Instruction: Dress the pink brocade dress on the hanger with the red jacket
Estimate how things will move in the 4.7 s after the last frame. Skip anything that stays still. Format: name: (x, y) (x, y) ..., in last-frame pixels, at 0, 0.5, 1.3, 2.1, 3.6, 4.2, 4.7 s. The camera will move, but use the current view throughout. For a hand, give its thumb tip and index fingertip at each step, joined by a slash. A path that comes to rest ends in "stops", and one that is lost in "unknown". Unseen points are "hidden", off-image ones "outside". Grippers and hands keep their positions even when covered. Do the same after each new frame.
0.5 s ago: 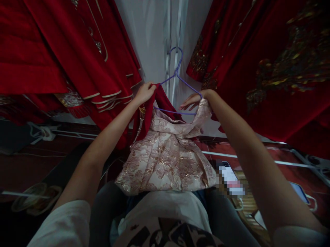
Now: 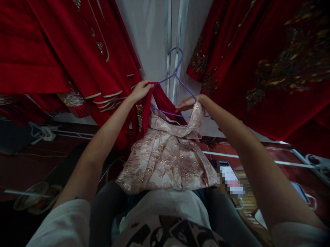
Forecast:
red jacket with ornate clasps: (153, 110) (172, 101) (175, 113) stops
purple wire hanger: (175, 84) (176, 77) stops
left hand: (152, 85)/(153, 88) (157, 89)/(156, 90) (169, 99)/(171, 103) (169, 111)/(167, 106) (172, 113)/(175, 111) (176, 127)/(177, 122) (157, 120)/(156, 120)
right hand: (175, 111)/(177, 112) (207, 89)/(207, 88) (173, 101)/(177, 102) (175, 111)/(174, 105) (173, 118)/(174, 104) (180, 124)/(182, 118) (158, 124)/(161, 120)

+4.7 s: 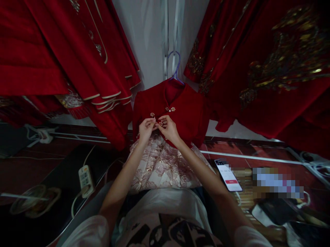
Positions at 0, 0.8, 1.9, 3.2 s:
left hand: (155, 120)/(154, 120) (157, 118)/(156, 116) (150, 133)/(147, 124) (150, 127)/(148, 125)
right hand: (157, 124)/(159, 120) (160, 116)/(159, 114) (163, 137)/(164, 136) (152, 124)/(153, 124)

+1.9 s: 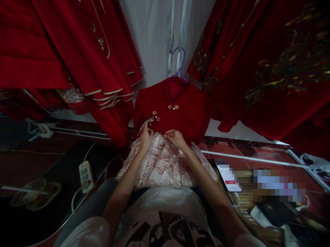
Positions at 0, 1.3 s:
right hand: (165, 136)/(166, 134) (154, 122)/(155, 122)

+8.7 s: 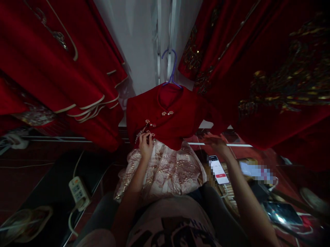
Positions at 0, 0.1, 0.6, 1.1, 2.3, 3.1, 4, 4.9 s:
red jacket with ornate clasps: (166, 118) (166, 118) (166, 118) (167, 117) (166, 119) (167, 121) (166, 108) (173, 127)
left hand: (151, 136)/(150, 133) (151, 137)/(150, 133) (152, 139)/(152, 136) (153, 139)/(152, 137) (151, 126)/(152, 125) (171, 115)/(170, 112) (131, 105)/(132, 97) (140, 102)/(140, 108)
right hand: (206, 137)/(207, 142) (198, 131)/(198, 137) (158, 139)/(157, 137) (171, 143)/(168, 140) (186, 138)/(183, 138) (187, 138)/(184, 138) (177, 111)/(192, 105) (206, 104)/(204, 110)

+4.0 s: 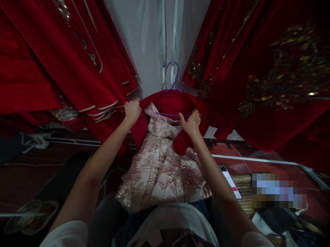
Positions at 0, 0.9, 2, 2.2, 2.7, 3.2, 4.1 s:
red jacket with ornate clasps: (170, 111) (175, 128) stops
left hand: (139, 107)/(141, 101) (146, 103)/(147, 110) (170, 122)/(167, 127) (169, 122)/(169, 127) (169, 122)/(168, 126) (169, 122)/(169, 126) (172, 123)/(173, 126)
right hand: (179, 113)/(194, 108) (205, 105)/(204, 112) (218, 110)/(216, 110) (224, 115)/(222, 115) (223, 114)/(222, 114) (222, 110)/(220, 111) (218, 104)/(215, 104)

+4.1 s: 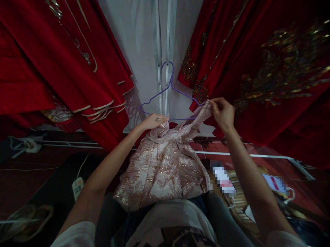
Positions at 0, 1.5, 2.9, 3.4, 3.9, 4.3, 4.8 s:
red jacket with ornate clasps: (172, 126) (172, 126) (149, 124) (144, 120) (149, 116) (166, 111) (168, 113)
left hand: (169, 121)/(170, 124) (131, 106)/(133, 110) (158, 99)/(156, 99) (149, 95)/(147, 99) (149, 95)/(148, 98) (150, 109)/(150, 109) (149, 108)/(148, 108)
right hand: (212, 102)/(210, 102) (200, 99)/(199, 101) (198, 99)/(202, 105) unknown

